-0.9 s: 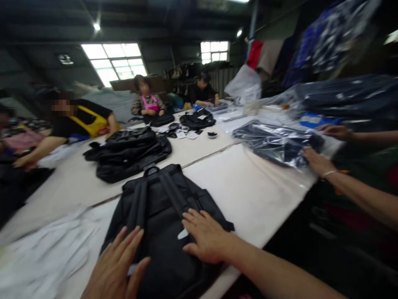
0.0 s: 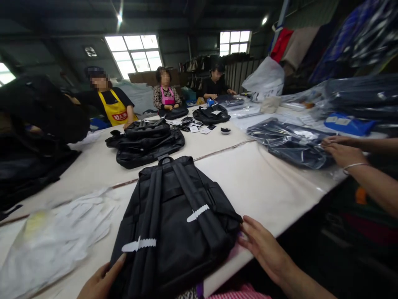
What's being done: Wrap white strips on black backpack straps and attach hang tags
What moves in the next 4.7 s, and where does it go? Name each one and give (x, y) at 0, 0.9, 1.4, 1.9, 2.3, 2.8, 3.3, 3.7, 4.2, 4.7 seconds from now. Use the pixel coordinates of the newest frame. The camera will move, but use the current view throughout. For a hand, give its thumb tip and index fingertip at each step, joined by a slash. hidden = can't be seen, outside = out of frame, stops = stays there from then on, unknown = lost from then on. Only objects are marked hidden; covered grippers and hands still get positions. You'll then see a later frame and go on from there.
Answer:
black backpack: (174, 224) (193, 184) (200, 177) (209, 192) (220, 181) (242, 178) (245, 169) stops
right hand: (246, 221)/(242, 215) (240, 226)/(238, 219) (245, 213)/(238, 208) (258, 211)/(247, 203) (264, 196)/(255, 193) (269, 183)/(265, 185) (275, 193)/(274, 192) (223, 204)/(218, 189) (207, 196)/(209, 182) (179, 191)/(178, 184)

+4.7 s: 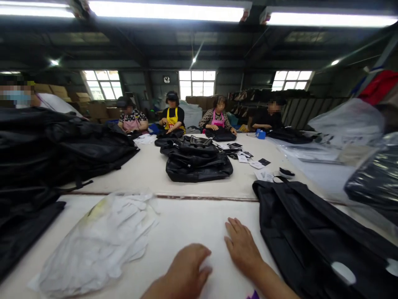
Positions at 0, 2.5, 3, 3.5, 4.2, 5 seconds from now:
black backpack: (99, 145) hidden (114, 114) (173, 97) hidden hidden

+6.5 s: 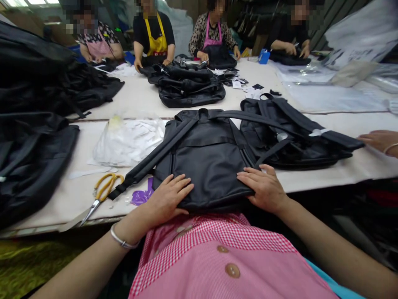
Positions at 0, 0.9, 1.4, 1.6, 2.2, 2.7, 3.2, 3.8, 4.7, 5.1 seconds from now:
black backpack: (205, 162) (203, 156) (200, 152) (200, 153) (206, 150) (205, 148) (204, 149) (203, 151) stops
left hand: (187, 213)/(196, 190) (167, 182)/(177, 169) (216, 205)/(225, 199) (215, 192)/(221, 185) (213, 183)/(218, 178) (177, 182)/(186, 178) (180, 188)/(189, 184) (214, 209)/(221, 192) (217, 181)/(224, 175) (214, 184)/(224, 176)
right hand: (246, 189)/(236, 179) (243, 175)/(235, 168) (240, 165)/(237, 159) (237, 163)/(234, 155) (234, 184)/(226, 176) (237, 180)/(227, 174) (234, 194)/(223, 187) (224, 203)/(218, 193) (211, 201)/(208, 191) (231, 197)/(224, 183)

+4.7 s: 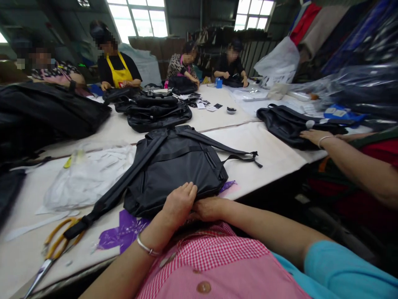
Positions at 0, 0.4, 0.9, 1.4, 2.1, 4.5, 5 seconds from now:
left hand: (192, 195)/(197, 188) (189, 200)/(197, 189) (194, 204)/(198, 194) (155, 219)/(161, 205) (172, 217)/(175, 207) unknown
right hand: (189, 219)/(186, 209) (207, 209)/(199, 197) (210, 194)/(205, 187) (197, 197)/(190, 184) (181, 198)/(170, 181) (154, 156)/(147, 169) (161, 161)/(154, 170)

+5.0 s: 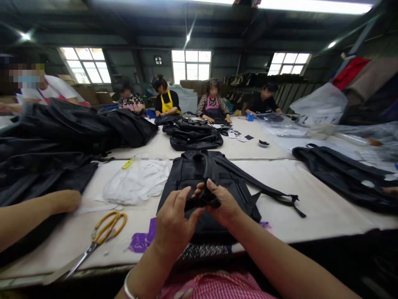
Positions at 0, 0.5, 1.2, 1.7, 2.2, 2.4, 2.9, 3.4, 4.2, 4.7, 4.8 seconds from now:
black backpack: (208, 195) (207, 195) (206, 193) (207, 195) (205, 194) (208, 196) (201, 201) stops
left hand: (199, 209)/(191, 193) (199, 211)/(193, 221) (210, 229)/(202, 244) (206, 222)/(200, 238) (189, 211)/(187, 210) (180, 211)/(179, 214) (168, 205)/(168, 207) (164, 207)/(162, 209) (173, 202)/(168, 205) (175, 206)/(176, 203) (176, 205)/(174, 209)
right hand: (208, 181)/(198, 187) (197, 187)/(192, 194) (195, 192)/(203, 205) (194, 196)/(199, 207) unknown

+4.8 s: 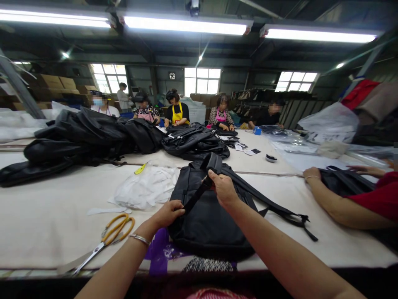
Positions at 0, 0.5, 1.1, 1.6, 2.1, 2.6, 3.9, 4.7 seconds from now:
black backpack: (211, 209) (211, 212) (218, 209) (221, 208) (220, 206) (219, 208) (203, 199) (208, 207)
white strip: hidden hidden hidden hidden hidden hidden (167, 177) (187, 175)
left hand: (186, 212)/(183, 216) (199, 165)/(199, 173) (180, 181)/(182, 185) (183, 204)/(182, 202) (184, 193)/(187, 198) (191, 195)/(190, 201) (186, 202)/(184, 209) (187, 198)/(187, 205)
right hand: (209, 171)/(207, 179) (197, 178)/(196, 187) (194, 190)/(190, 185) (194, 191)/(197, 182) (191, 191)/(186, 187) (191, 194)/(185, 190) (169, 181)/(167, 180) (193, 175)/(194, 175)

